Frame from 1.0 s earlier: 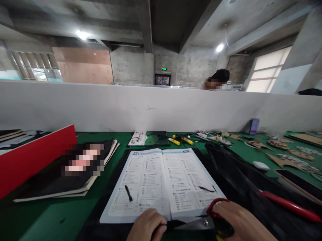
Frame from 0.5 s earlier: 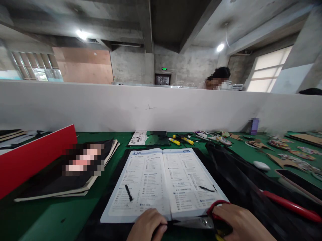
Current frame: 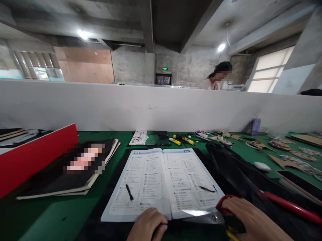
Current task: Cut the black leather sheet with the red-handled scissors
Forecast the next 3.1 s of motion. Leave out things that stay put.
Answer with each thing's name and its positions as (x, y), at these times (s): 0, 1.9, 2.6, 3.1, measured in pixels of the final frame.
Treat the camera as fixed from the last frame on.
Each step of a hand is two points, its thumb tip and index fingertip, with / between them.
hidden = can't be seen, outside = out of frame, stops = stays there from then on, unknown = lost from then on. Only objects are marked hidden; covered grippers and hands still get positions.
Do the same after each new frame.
red-handled scissors: (215, 217) (208, 226) (204, 223) (203, 224)
right hand: (233, 227)/(220, 207) (232, 231)/(217, 216) (220, 229)/(211, 217) (222, 235)/(210, 220)

